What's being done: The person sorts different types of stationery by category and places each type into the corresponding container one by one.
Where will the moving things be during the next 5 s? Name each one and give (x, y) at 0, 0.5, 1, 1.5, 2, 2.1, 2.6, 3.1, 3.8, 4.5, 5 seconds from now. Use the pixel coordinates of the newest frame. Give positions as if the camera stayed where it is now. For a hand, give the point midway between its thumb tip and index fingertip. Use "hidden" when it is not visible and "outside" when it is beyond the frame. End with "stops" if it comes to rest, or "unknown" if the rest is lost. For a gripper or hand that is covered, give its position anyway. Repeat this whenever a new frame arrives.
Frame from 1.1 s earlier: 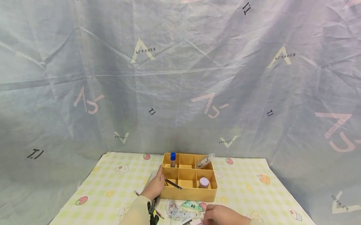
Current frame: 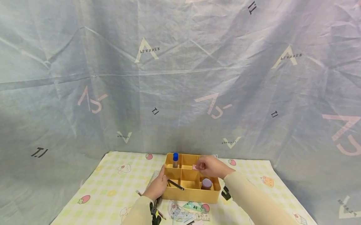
pale lilac eraser: (199, 223) (199, 223) (199, 223) (199, 223) (197, 224) (197, 224) (196, 210) (194, 167) hidden hidden hidden
right hand: (198, 171) (194, 166) (194, 165) (195, 182) (198, 224) outside (199, 210) (196, 170) (195, 165) (188, 217) outside

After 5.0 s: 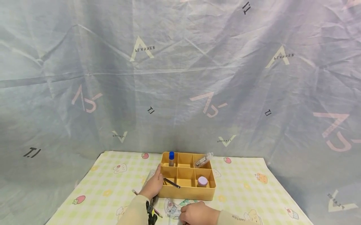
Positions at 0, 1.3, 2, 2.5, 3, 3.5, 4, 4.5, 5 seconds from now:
black pen: (183, 223) (181, 177) (173, 183) stops
clear triangle ruler: (174, 215) (174, 215) (174, 215) (174, 215) (176, 215) (176, 216) (176, 215) (184, 196) (191, 173)
right hand: outside (188, 176) (178, 191) (176, 187) (184, 214) (185, 219) (185, 219) (194, 197) (200, 175)

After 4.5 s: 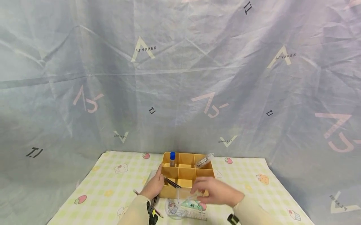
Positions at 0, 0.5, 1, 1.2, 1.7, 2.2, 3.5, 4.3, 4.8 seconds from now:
clear triangle ruler: (185, 197) (192, 174) (188, 180) (186, 181) (186, 181) (185, 181) (188, 180) stops
clear straight ruler: (193, 215) (193, 215) (193, 215) (193, 215) (193, 215) (193, 215) (192, 198) (194, 182) (194, 180)
right hand: (194, 197) (201, 175) (191, 180) (189, 181) (187, 180) (189, 184) (203, 202) (201, 181) (199, 180)

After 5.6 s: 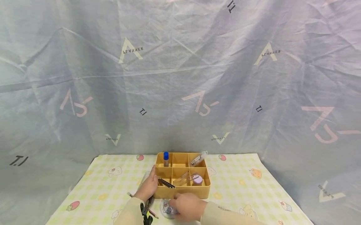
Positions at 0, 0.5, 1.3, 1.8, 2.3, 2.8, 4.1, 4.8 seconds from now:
clear protractor: (168, 210) (166, 213) (180, 173) (179, 180) (180, 180) (180, 180) hidden hidden
green triangle ruler: (184, 204) (184, 204) (184, 204) (184, 204) (180, 203) (180, 203) (182, 178) (179, 180)
right hand: (173, 214) (167, 219) (182, 176) (181, 180) (184, 204) (185, 206) (189, 178) (212, 143)

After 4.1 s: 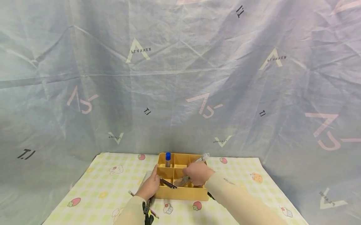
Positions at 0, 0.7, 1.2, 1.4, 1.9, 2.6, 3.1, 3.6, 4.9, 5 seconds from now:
clear plastic compass case: (148, 176) (148, 176) (148, 176) (148, 176) (148, 176) (146, 174) (166, 143) (182, 156) (195, 159) (200, 160)
left hand: (157, 169) (157, 170) (157, 170) (157, 170) (144, 176) (143, 179) (161, 146) (180, 155) (196, 159) (198, 159)
right hand: (191, 179) (215, 145) (209, 171) (209, 174) stops

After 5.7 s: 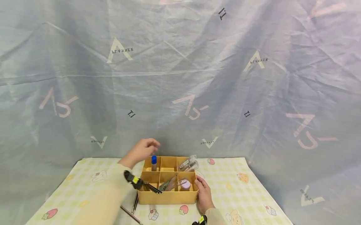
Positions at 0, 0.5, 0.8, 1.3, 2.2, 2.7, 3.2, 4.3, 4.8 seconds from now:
dark red pencil: (130, 214) (130, 214) (128, 216) (131, 208) (135, 197) (150, 189) stops
left hand: (158, 148) (120, 193) (123, 208) unknown

